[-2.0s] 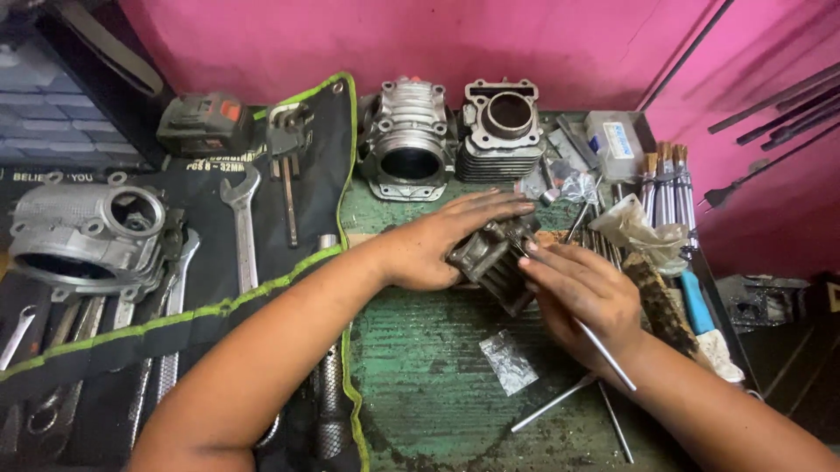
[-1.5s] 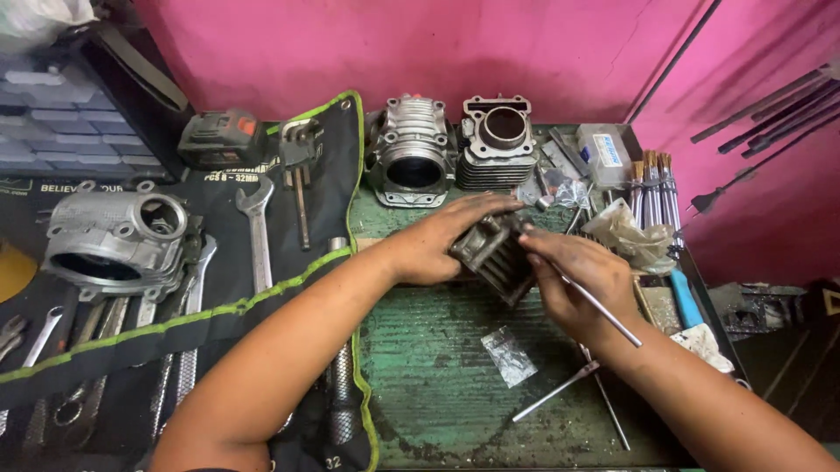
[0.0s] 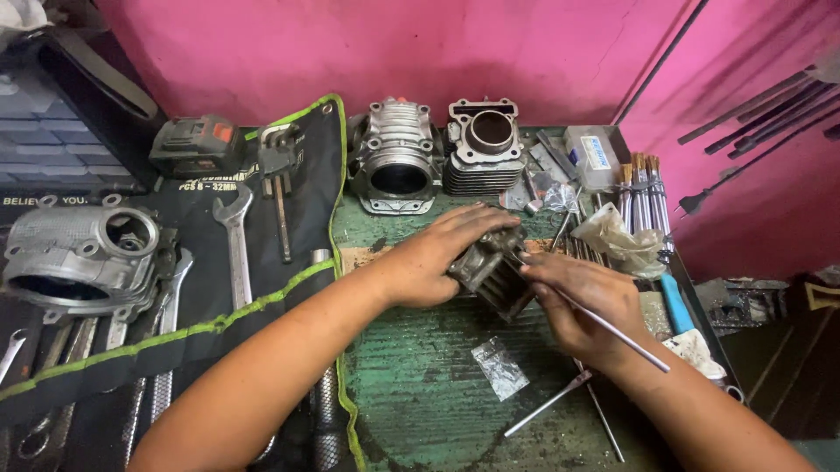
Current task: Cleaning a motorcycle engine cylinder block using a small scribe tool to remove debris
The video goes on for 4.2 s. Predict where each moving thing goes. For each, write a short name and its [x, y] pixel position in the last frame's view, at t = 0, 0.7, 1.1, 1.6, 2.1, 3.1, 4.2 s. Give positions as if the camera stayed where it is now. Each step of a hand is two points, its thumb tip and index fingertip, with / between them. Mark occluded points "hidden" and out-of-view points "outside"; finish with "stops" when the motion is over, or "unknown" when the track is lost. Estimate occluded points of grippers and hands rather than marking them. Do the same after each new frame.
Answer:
thin metal scribe tool: [595, 316] [591, 323] [577, 339] [568, 345] [577, 338] [591, 324] [595, 339]
left hand: [449, 275]/[514, 217] [457, 275]/[518, 217] [454, 270]/[514, 215] [450, 271]/[512, 212] [467, 275]/[514, 218] [473, 282]/[515, 210] [498, 297]/[486, 223]
right hand: [532, 279]/[521, 273] [532, 285]/[523, 275] [525, 293]/[513, 283] [511, 307]/[495, 294] [522, 305]/[506, 284] [535, 288]/[523, 272] [540, 305]/[533, 300]

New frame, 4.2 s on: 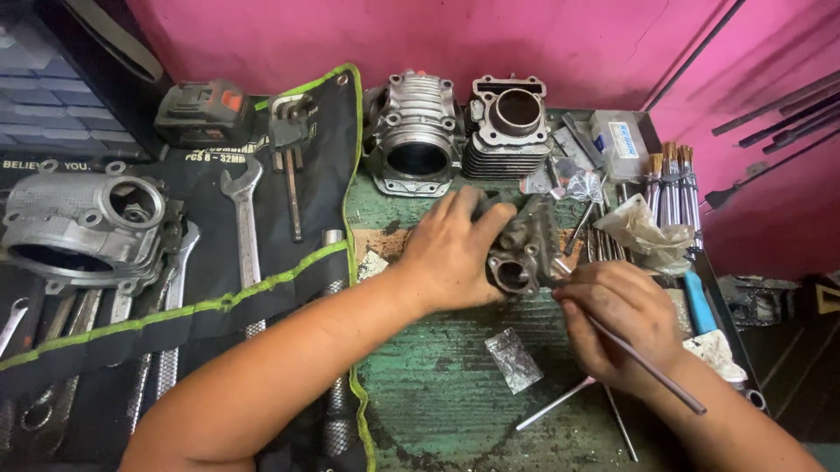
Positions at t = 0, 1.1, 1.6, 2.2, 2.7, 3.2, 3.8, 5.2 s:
dark finned engine cylinder block with green gasket: [516, 245] [502, 239] [499, 232] [497, 231] [497, 228] stops
thin metal scribe tool: [623, 341] [598, 317] [599, 318] [583, 330] [568, 342] [574, 330] [562, 343] [590, 311]
left hand: [516, 289]/[508, 211] [475, 279]/[509, 217] [485, 273]/[492, 202] [497, 272]/[481, 217] [501, 276]/[481, 218] [504, 269]/[481, 216] [495, 276]/[483, 219] [497, 271]/[481, 214]
right hand: [565, 301]/[558, 296] [542, 292]/[530, 282] [547, 287]/[539, 271] [538, 283]/[526, 270] [522, 298]/[509, 286] [536, 289]/[516, 275] [520, 299]/[505, 286] [559, 279]/[550, 270]

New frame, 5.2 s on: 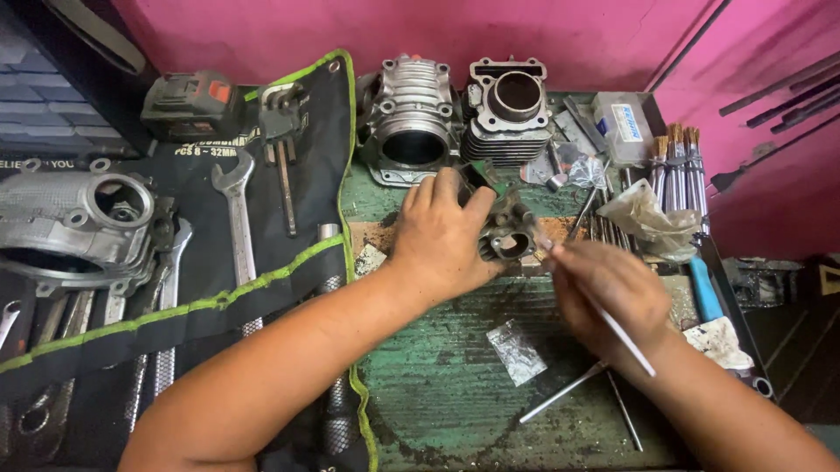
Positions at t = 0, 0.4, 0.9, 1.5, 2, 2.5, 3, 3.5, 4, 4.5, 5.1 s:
dark finned engine cylinder block with green gasket: [499, 214] [499, 215] [499, 215] [497, 217] [488, 222] [486, 221] [482, 226] [479, 235] [478, 234] [477, 224] [473, 223]
thin metal scribe tool: [593, 302] [586, 300] [588, 314] [587, 313] [569, 322] [559, 317] [548, 322] [538, 333] [543, 328] [542, 318] [535, 326]
left hand: [497, 262]/[480, 204] [491, 266]/[483, 202] [492, 267]/[481, 205] [490, 268]/[482, 208] [482, 270]/[487, 223] [483, 265]/[493, 219] [490, 280]/[496, 228] [490, 244]/[505, 207] [493, 239]/[505, 213] [494, 226]/[491, 209] [496, 225]/[491, 212]
right hand: [561, 270]/[552, 260] [549, 268]/[549, 259] [554, 271]/[545, 264] [542, 274]/[543, 270] [523, 290]/[522, 280] [521, 286]/[518, 276] [512, 295]/[509, 284] [499, 301]/[494, 293] [497, 300]/[494, 292] [505, 295]/[505, 288] [496, 304]/[494, 298]

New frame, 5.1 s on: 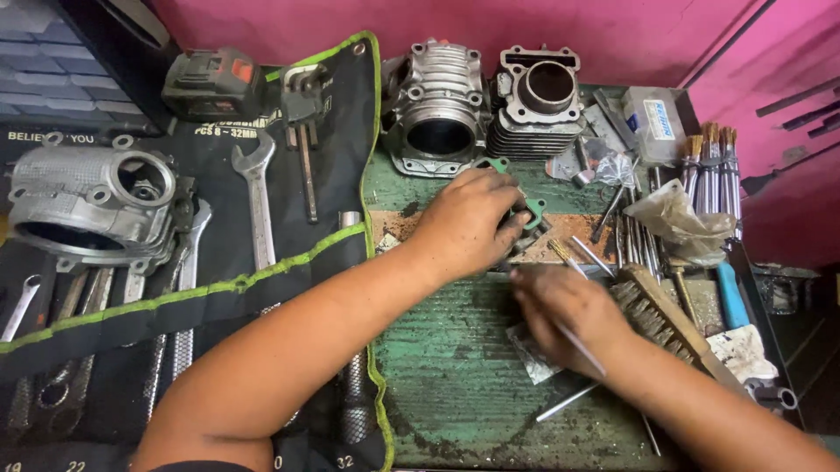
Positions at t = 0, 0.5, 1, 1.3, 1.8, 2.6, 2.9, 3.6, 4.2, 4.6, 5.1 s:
thin metal scribe tool: [558, 324] [603, 299] [600, 284] [567, 316] [563, 324] [585, 290] [588, 290] [591, 289] [589, 295] [596, 288] [592, 300]
right hand: [519, 300]/[516, 293] [550, 277]/[542, 269] [546, 256]/[550, 260] [523, 287]/[521, 288] [514, 288]/[510, 288] [537, 262]/[538, 268] [539, 260]/[535, 267] [545, 261]/[544, 269] [536, 264]/[536, 276] [543, 263]/[538, 276] [534, 271]/[537, 282]

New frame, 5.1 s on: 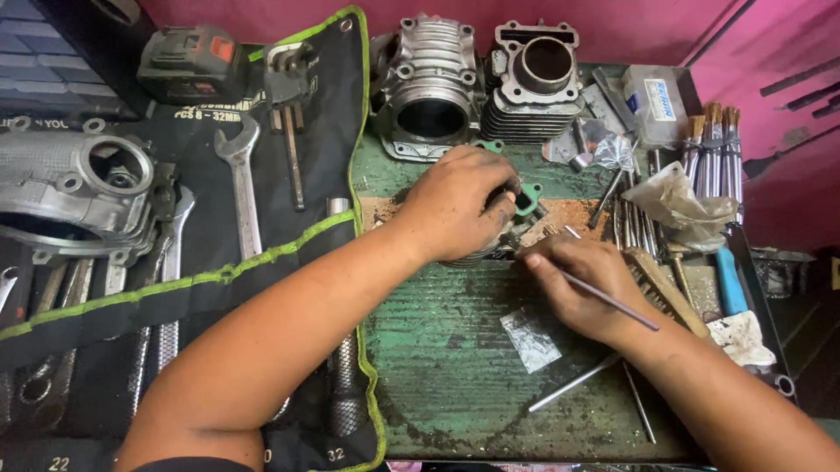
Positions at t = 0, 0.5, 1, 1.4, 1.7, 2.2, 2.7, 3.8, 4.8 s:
thin metal scribe tool: [588, 288] [591, 274] [580, 284] [581, 282] [572, 287] [583, 283] [586, 285] [596, 267] [565, 299]
right hand: [529, 259]/[532, 270] [543, 242]/[542, 257] [533, 250]/[526, 247] [536, 252]/[527, 249] [530, 257]/[520, 252] [539, 254]/[528, 252] [536, 253]/[525, 256] [562, 247]/[558, 232] [529, 273]/[528, 269]

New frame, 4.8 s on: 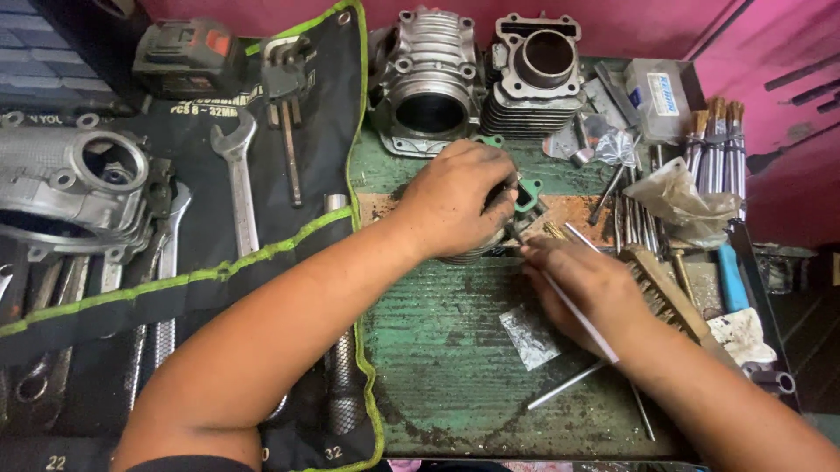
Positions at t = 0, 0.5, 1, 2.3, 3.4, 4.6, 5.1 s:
thin metal scribe tool: [564, 296] [572, 284] [577, 287] [590, 285] [600, 292] [595, 284] [586, 296]
left hand: [515, 198]/[512, 180] [511, 199]/[509, 183] [513, 200]/[511, 177] [504, 219]/[500, 205] stops
right hand: [528, 270]/[527, 266] [542, 260]/[541, 250] [547, 259]/[543, 253] [550, 261]/[545, 255] [549, 267]/[544, 268] [549, 256]/[537, 256] [550, 265]/[547, 246]

